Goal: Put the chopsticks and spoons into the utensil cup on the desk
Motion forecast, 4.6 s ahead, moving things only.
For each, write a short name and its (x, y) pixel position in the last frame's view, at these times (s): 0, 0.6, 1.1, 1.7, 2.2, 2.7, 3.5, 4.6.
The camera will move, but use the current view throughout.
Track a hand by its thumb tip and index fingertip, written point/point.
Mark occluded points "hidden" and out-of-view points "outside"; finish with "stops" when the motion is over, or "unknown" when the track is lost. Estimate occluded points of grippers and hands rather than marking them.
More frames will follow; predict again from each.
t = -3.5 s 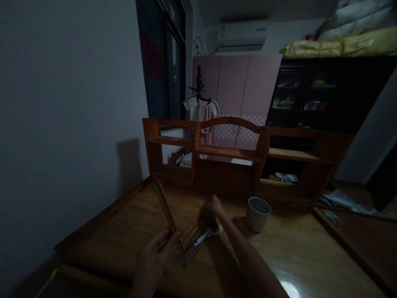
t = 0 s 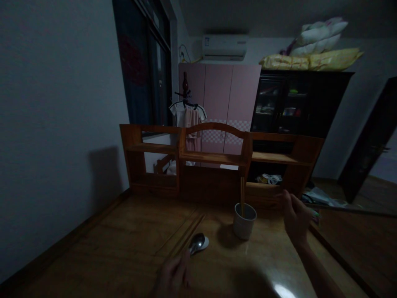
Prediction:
pair of wooden chopsticks: (174, 234) (174, 234) (174, 234) (183, 228) (185, 222) (182, 221) (240, 235) (236, 249)
left hand: (188, 244)/(191, 259) (200, 229)/(194, 224) (195, 220)/(195, 223) (195, 224)/(193, 224) (192, 221)/(192, 221) (193, 206)/(193, 211) (237, 250)/(239, 240) (241, 254)/(245, 246)
right hand: (279, 195)/(273, 200) (221, 245)/(221, 251) (222, 243)/(224, 252) (222, 243)/(224, 253) (222, 243)/(225, 254) (222, 243)/(224, 254) (239, 236)/(234, 236) (235, 233)/(238, 240)

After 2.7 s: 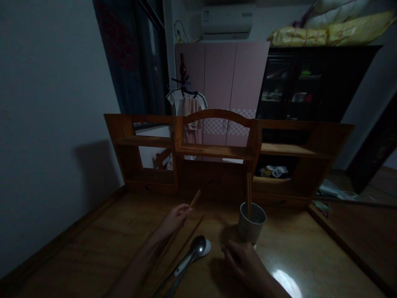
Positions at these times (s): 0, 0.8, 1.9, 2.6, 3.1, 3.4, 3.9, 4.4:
pair of wooden chopsticks: (179, 225) (253, 261) (246, 276) (239, 271) (166, 230) (164, 231) (192, 240) (239, 279)
left hand: (193, 207)/(193, 211) (246, 274)/(248, 256) (250, 272)/(255, 261) (229, 255)/(233, 245) (174, 233)/(171, 232) (173, 232)/(172, 232) (187, 251)/(193, 254) (245, 278)/(248, 269)
right hand: (225, 250)/(229, 262) (250, 260)/(243, 258) (244, 253)/(247, 261) (253, 238)/(246, 242) (201, 212)/(202, 209) (200, 210)/(202, 207) (205, 214)/(200, 213) (239, 263)/(236, 254)

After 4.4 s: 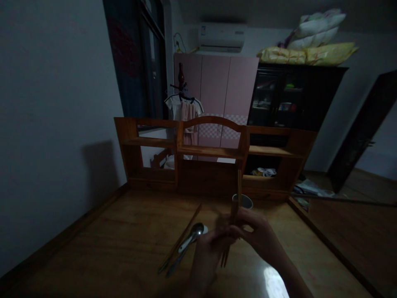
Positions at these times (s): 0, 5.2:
pair of wooden chopsticks: (230, 233) (251, 191)
pair of wooden chopsticks: (184, 234) (176, 229)
left hand: (235, 238)/(237, 234) (172, 242)/(171, 246)
right hand: (230, 228)/(228, 222) (246, 234)/(236, 228)

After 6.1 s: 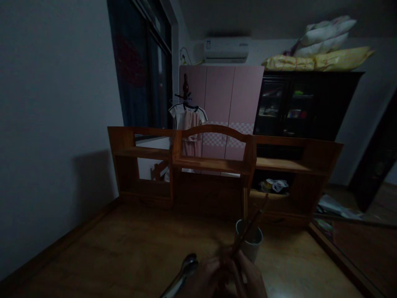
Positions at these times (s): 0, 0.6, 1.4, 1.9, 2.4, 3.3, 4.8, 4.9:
pair of wooden chopsticks: (239, 243) (231, 241) (226, 248) (225, 249) (226, 249) (229, 250) (216, 266) (216, 266)
right hand: (231, 265)/(227, 259) (227, 255)/(228, 261) (223, 261)/(230, 268) (224, 259)/(227, 263) (226, 256)/(226, 262) (227, 255)/(227, 240) (220, 281)/(212, 274) (220, 282)/(212, 274)

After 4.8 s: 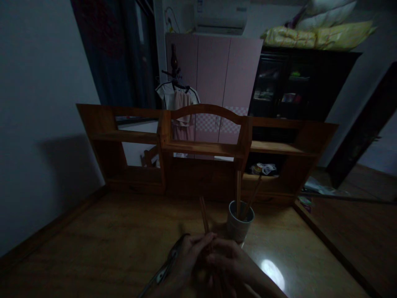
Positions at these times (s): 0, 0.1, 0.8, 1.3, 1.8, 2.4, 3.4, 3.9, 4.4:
right hand: (213, 258)/(205, 251) (213, 259)/(205, 251) (211, 258)/(207, 254) (210, 258)/(207, 257) (211, 252)/(206, 247) (212, 251)/(210, 263) (213, 249)/(209, 263) (216, 242)/(211, 260) unknown

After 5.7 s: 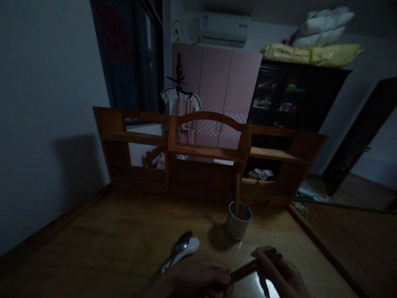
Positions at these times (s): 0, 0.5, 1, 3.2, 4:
pair of wooden chopsticks: (246, 269) (307, 203) (263, 205) (259, 211) (257, 201)
left hand: (231, 279)/(230, 294) (220, 244)/(220, 254) (215, 236)/(214, 243) (215, 243)/(219, 250) (220, 241)/(223, 248)
right hand: (260, 254)/(254, 260) (327, 202)/(317, 203) (273, 198)/(271, 201) (230, 229)/(236, 216) (238, 235)/(238, 211)

